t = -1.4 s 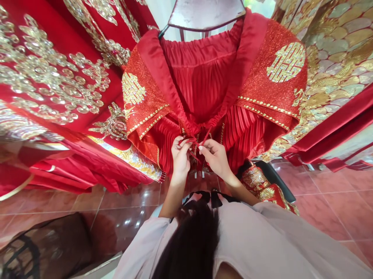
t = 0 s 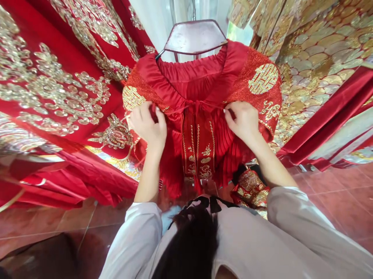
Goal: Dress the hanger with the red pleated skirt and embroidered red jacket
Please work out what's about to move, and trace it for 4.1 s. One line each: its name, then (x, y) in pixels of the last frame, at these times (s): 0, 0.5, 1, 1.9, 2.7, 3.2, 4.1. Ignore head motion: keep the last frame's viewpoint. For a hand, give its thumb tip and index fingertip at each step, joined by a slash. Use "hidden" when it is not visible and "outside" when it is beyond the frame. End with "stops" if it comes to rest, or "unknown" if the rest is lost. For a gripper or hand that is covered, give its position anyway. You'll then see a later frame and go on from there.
left hand: (160, 110)/(156, 112) (191, 113)/(188, 115) (195, 110)/(192, 110) (190, 103)/(185, 102) (175, 76)/(170, 85) unknown
right hand: (226, 111)/(226, 112) (210, 105)/(209, 106) (199, 102)/(201, 109) (208, 97)/(217, 112) (205, 91)/(198, 94) (194, 96)/(185, 88) (204, 86)/(202, 90)

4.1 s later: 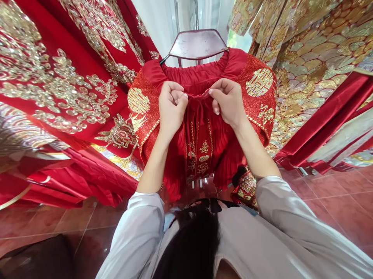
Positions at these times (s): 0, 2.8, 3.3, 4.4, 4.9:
red pleated skirt with gold trim: (199, 124) (207, 116) stops
red jacket with gold embroidery: (247, 187) (247, 187) (255, 197) (185, 181) (174, 189)
left hand: (188, 90)/(184, 88) (163, 78)/(147, 58) (247, 187)/(245, 181) unknown
right hand: (205, 89)/(204, 93) (260, 52)/(253, 68) (246, 173)/(246, 167) (236, 175)/(229, 166) (208, 189)/(204, 180)

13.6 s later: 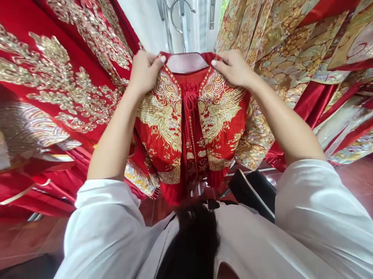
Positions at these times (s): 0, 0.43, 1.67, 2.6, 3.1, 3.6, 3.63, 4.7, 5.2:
right hand: (210, 64)/(217, 74) (250, 56)/(231, 79) (185, 133)/(191, 128) (213, 158)/(209, 159) (196, 154)/(195, 151) (215, 172)/(218, 170) (214, 172)/(216, 170) (202, 174)/(204, 171) (200, 172)/(203, 170)

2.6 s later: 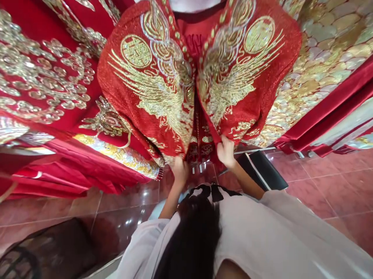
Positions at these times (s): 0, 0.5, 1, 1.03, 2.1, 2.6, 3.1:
red jacket with gold embroidery: (196, 93) (197, 90) (196, 98) (195, 98) (194, 103) stops
left hand: (184, 159)/(184, 155) (193, 148)/(191, 144) (181, 160)/(182, 160) (182, 160)/(183, 160) (200, 160)/(195, 154) unknown
right hand: (220, 145)/(216, 146) (200, 139)/(198, 135) (220, 157)/(222, 154) (219, 157)/(221, 154) (206, 160)/(208, 157) stops

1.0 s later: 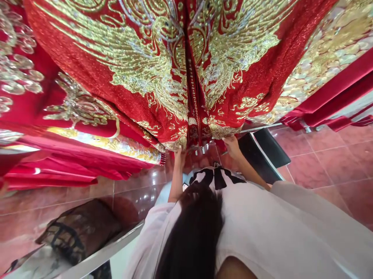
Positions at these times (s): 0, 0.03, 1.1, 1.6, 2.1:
left hand: (181, 145)/(183, 144) (182, 145)/(183, 144) (200, 143)/(195, 138) unknown
right hand: (222, 139)/(225, 135) (221, 139)/(223, 136) (208, 143)/(209, 140) stops

